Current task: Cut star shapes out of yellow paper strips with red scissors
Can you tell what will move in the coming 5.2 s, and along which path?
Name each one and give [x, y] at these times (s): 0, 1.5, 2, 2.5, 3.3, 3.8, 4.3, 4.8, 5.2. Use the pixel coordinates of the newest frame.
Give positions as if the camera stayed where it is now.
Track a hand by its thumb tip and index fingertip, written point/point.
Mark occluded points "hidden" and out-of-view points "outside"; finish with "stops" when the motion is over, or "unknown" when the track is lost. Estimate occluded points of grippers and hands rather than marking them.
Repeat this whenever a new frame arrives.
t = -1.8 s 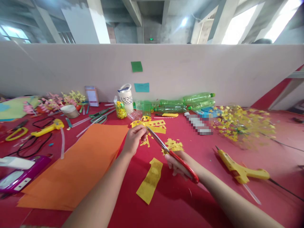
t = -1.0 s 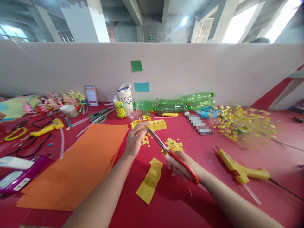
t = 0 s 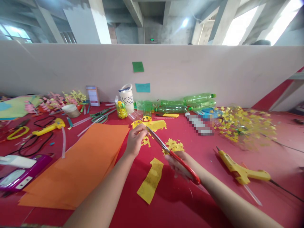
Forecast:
red-handled scissors: [171, 153] [195, 134] [180, 140] [180, 141] [172, 151] stops
yellow paper strip with cutouts: [155, 125] [176, 135] [168, 141] [169, 146] [147, 121] [148, 123] stops
left hand: [147, 130]/[146, 137] [167, 145]/[165, 147] [167, 142]/[167, 147] [170, 146]/[166, 151] [147, 126]/[146, 128] [148, 126]/[147, 130] stops
right hand: [163, 158]/[174, 168] [182, 137]/[189, 149] [171, 148]/[176, 153] [171, 148]/[174, 152] [164, 157]/[177, 161] [164, 158]/[177, 163] [164, 158]/[176, 163] [164, 155]/[174, 165] [165, 155]/[175, 165]

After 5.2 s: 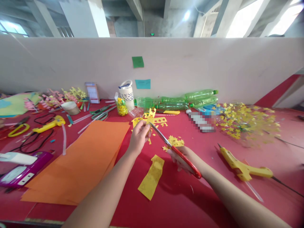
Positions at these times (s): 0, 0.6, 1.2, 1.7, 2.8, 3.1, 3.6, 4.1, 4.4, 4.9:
yellow paper strip with cutouts: [150, 119] [149, 121] [151, 124] [152, 124] [154, 117] [152, 118] [147, 121] [145, 122] stops
left hand: [151, 125]/[149, 129] [149, 125]/[148, 129] [151, 126]/[148, 133] [151, 127]/[150, 133] [155, 130]/[153, 131] [153, 126]/[157, 134] [146, 123]/[148, 130] [147, 125]/[150, 131] stops
right hand: [165, 152]/[176, 162] [165, 152]/[176, 161] [167, 149]/[172, 163] [166, 149]/[173, 163] [168, 145]/[175, 160] [165, 148]/[174, 160] [164, 151]/[173, 163] stops

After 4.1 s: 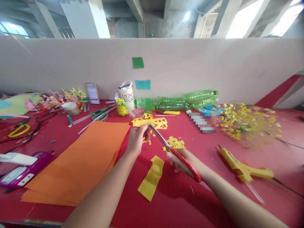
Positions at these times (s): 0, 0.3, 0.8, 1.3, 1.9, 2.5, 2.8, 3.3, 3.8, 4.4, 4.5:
yellow paper strip with cutouts: [145, 122] [144, 123] [144, 123] [144, 123] [150, 120] [152, 120] [153, 120] [154, 119] [155, 121] [146, 122] [144, 122]

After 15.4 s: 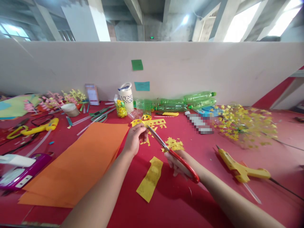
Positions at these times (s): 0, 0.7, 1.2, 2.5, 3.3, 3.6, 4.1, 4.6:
red-handled scissors: [170, 151] [170, 151] [170, 151] [170, 151] [171, 149] [182, 135] [193, 131] [204, 130]
yellow paper strip with cutouts: [146, 124] [146, 125] [146, 125] [151, 126] [149, 126] [166, 137] [176, 135] [183, 130]
left hand: [146, 128]/[145, 132] [145, 129]/[145, 133] [145, 128]/[145, 134] [148, 129]/[149, 135] [148, 130]/[149, 136] [160, 140]/[160, 148] [161, 139]/[161, 146] [165, 144]/[159, 151]
right hand: [163, 152]/[173, 167] [162, 155]/[174, 168] [162, 154]/[174, 167] [164, 152]/[172, 166] [164, 150]/[172, 163] [173, 140]/[182, 154] [180, 137]/[186, 147] [188, 133]/[192, 143]

